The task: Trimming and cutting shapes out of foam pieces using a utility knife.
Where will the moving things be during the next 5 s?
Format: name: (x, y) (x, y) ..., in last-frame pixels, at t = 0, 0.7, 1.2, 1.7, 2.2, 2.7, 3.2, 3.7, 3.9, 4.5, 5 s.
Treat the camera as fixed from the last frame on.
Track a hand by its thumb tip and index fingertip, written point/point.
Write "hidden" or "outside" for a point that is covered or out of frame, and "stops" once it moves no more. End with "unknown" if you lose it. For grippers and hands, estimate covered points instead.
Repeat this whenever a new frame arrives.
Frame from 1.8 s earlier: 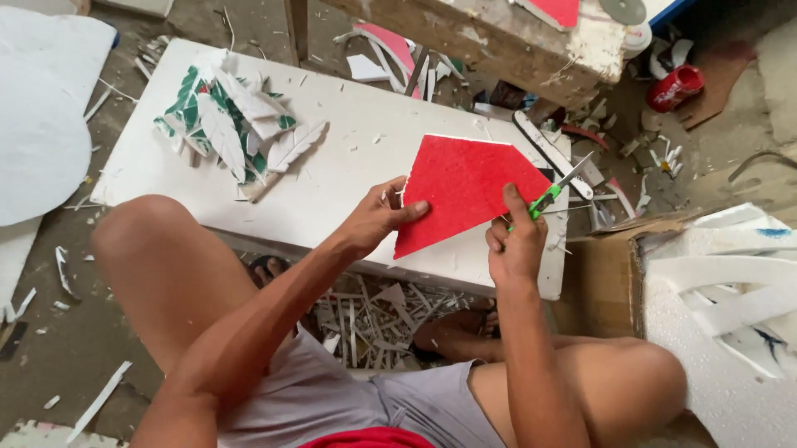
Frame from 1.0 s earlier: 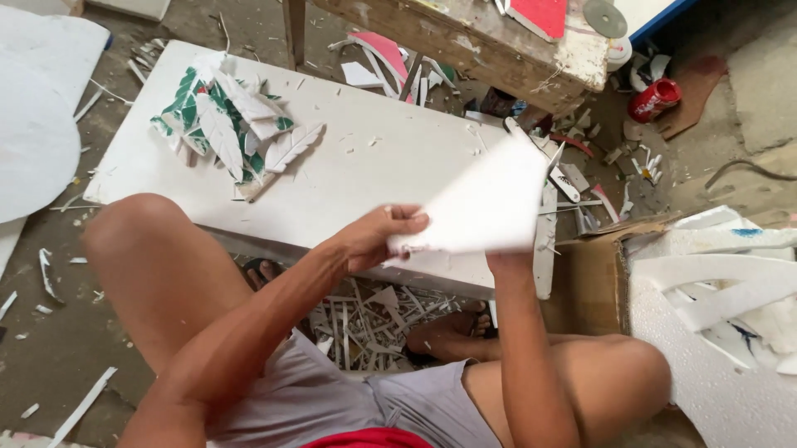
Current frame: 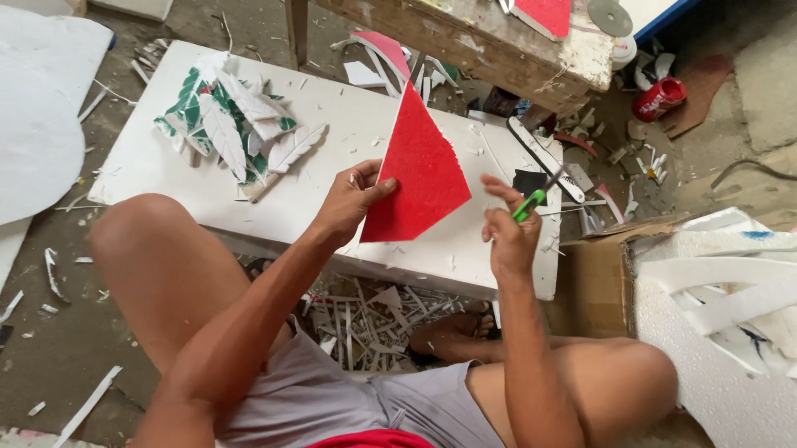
green utility knife: (534, 200) (498, 191) (483, 193) (445, 183) (378, 127) (375, 121) (379, 130) (386, 149) (390, 163) (397, 225) (397, 242)
long pointed red foam piece: (416, 174) (419, 176) (402, 186) (395, 187) (383, 198) (384, 197) (382, 190) (385, 182) (383, 180) (393, 179) (393, 179)
left hand: (397, 184)/(396, 168) (397, 178)/(398, 177) (391, 165)/(389, 156) (377, 161)/(378, 165) (378, 156)/(376, 167) (372, 152)/(374, 164) stops
right hand: (489, 212)/(487, 190) (465, 197)/(471, 187) (457, 201)/(461, 192) (447, 199)/(447, 181) (382, 143)/(384, 126) (381, 135)/(387, 132) (386, 145)/(390, 141) (391, 164)/(395, 164) (395, 177)/(398, 177) (398, 241)/(402, 236) (396, 256)/(403, 246)

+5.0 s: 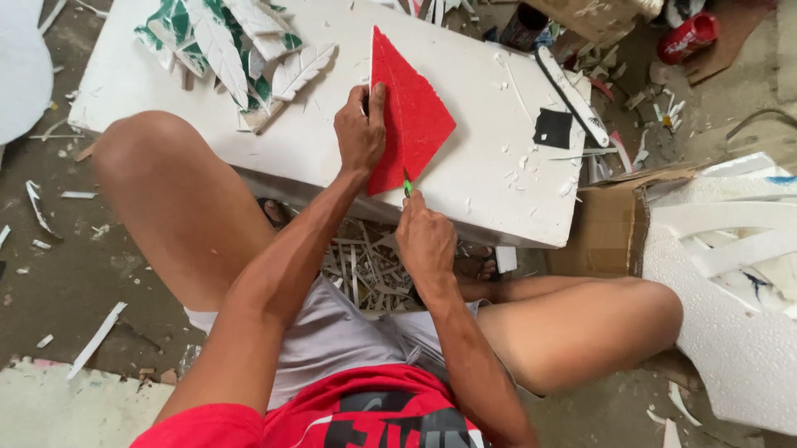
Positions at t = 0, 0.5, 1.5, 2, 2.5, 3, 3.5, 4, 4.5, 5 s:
green utility knife: (407, 187) (412, 194) (528, 125) (579, 134) (546, 58) (506, 39) (481, 33) (438, 97) (457, 80) (510, 98)
long pointed red foam piece: (406, 117) (407, 123) (446, 97) (397, 106) (438, 86) (431, 84) (430, 82) (396, 77) (398, 99) (483, 68)
left hand: (381, 86)/(381, 101) (381, 84)/(382, 105) (421, 56)/(422, 83) (405, 49)/(407, 54) (447, 69)/(452, 53) (436, 67)/(439, 49) (435, 68)/(434, 49) (399, 39)/(403, 27) (380, 60)/(383, 50) (439, 122)/(413, 86)
right hand: (407, 200)/(413, 191) (412, 208)/(418, 197) (500, 123)/(505, 137) (560, 119)/(559, 126) (546, 65)/(532, 65) (501, 70)/(513, 28) (477, 67)/(487, 28) (442, 118)/(440, 91) (446, 88)/(437, 83) (500, 79)/(511, 70)

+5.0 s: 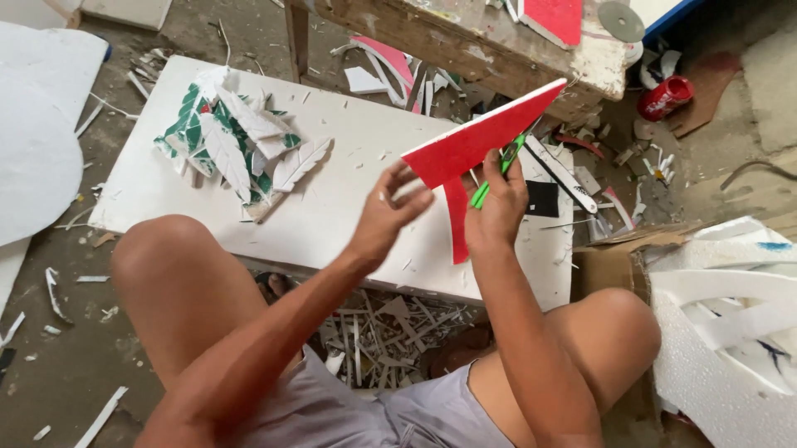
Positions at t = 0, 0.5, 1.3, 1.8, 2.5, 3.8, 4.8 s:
green utility knife: (503, 164) (490, 138) (397, 145) (390, 155) (405, 150) (384, 162) (366, 193)
long pointed red foam piece: (473, 139) (381, 156) (374, 157) (368, 155) (383, 138) (370, 128) (343, 114)
left hand: (432, 197)/(409, 160) (368, 111)/(360, 104) (377, 127)/(367, 107) (370, 120)/(361, 103) (377, 124)/(362, 110) (365, 116)/(360, 138) (333, 95)/(337, 113)
right hand: (490, 149)/(501, 137) (482, 148)/(466, 166) (397, 171)/(407, 140) (394, 185)/(401, 151) (405, 175)/(416, 143) (392, 192)/(392, 160) (379, 222)/(378, 190)

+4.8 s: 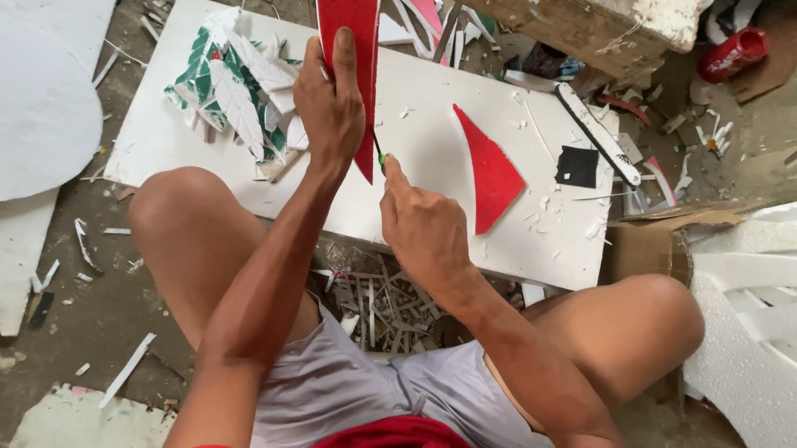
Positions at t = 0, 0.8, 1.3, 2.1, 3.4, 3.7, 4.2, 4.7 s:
green utility knife: (381, 159) (372, 174) (379, 153) (370, 163) (398, 152) (407, 144) (549, 108) (592, 123)
long pointed red foam piece: (359, 68) (346, 65) (344, 68) (345, 75) (346, 65) (336, 73) (439, 109) (486, 180)
left hand: (347, 44)/(351, 68) (320, 24)/(335, 46) (317, 22)/(332, 42) (310, 20)/(318, 12) (311, 25)/(346, 52) (289, 21)/(329, 31) (413, 119)/(406, 113) (495, 195)/(492, 166)
right hand: (395, 193)/(395, 157) (384, 208)/(382, 169) (390, 189)/(395, 149) (383, 195)/(380, 156) (378, 184)/(390, 180) (404, 158)/(397, 169) (513, 102)/(521, 105) (534, 130)/(541, 123)

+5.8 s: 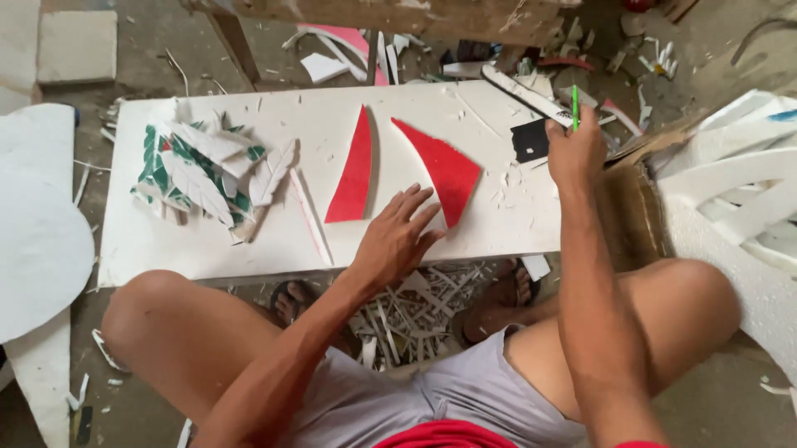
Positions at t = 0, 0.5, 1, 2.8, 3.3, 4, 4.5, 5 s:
green utility knife: (575, 106) (723, 141) hidden (559, 70) (608, 114) (690, 186) (559, 211) (485, 194)
small jagged black scrap: hidden hidden hidden hidden hidden hidden (443, 229) (412, 203)
thin dark-edged foam strip: hidden hidden hidden hidden hidden hidden (455, 226) (431, 153)
left hand: (444, 230)/(439, 206) (417, 331)/(411, 329) (384, 311)/(388, 300) (396, 322)/(392, 324) (336, 282)/(305, 269) (396, 315)/(388, 317) (435, 243)/(451, 218) (411, 206)/(415, 199)
right hand: (550, 126)/(571, 114) (682, 155)/(683, 146) (679, 190)/(679, 170) (562, 86)/(563, 54) (671, 163)/(657, 162) (656, 173)/(724, 132) (537, 205)/(563, 172) (470, 194)/(487, 173)

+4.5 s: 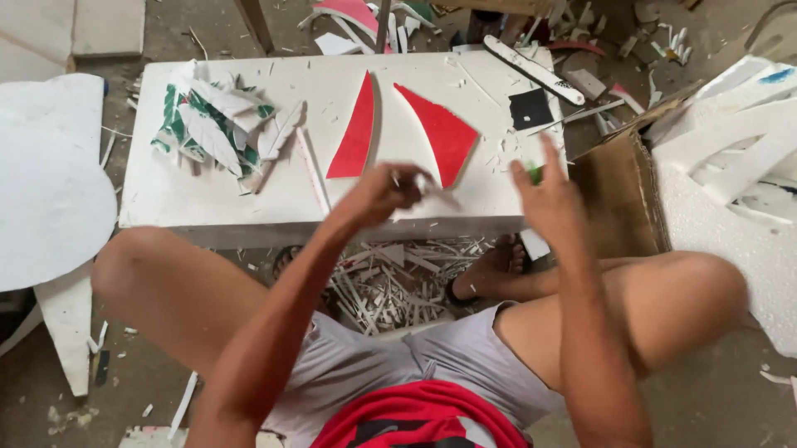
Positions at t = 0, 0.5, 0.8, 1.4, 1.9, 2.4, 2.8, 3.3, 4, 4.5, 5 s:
green utility knife: (533, 173) (468, 163) (456, 185) (450, 206) (455, 198) (494, 190) (531, 128) (549, 214) (504, 212) (528, 226) (496, 216)
black square piece: (530, 109) (530, 109) (530, 109) (530, 109) (530, 109) (530, 109) (522, 111) (480, 181) (466, 196) (460, 177) (461, 192)
small jagged black scrap: (417, 184) (392, 161) (425, 178) (424, 190) (425, 192) (424, 189) (355, 163) (370, 157) stops
thin dark-edged foam strip: (438, 194) (418, 122) stops
left hand: (413, 204)/(431, 181) (394, 171)/(398, 163) (423, 218)/(430, 194) (423, 208)/(423, 182) (425, 211)/(428, 190) (425, 208)/(427, 178) (390, 184)/(406, 159) (468, 210)/(478, 191) (455, 196)/(452, 189) (453, 185)/(460, 193) (453, 218)/(456, 207)
right hand: (510, 164)/(540, 136) (452, 161)/(472, 143) (454, 193)/(458, 175) (454, 225)/(434, 203) (465, 214)/(444, 198) (494, 201)/(494, 191) (521, 132)/(535, 115) (535, 201)/(543, 190) (498, 205)/(499, 211) (533, 208)/(529, 210) (494, 232)/(481, 210)

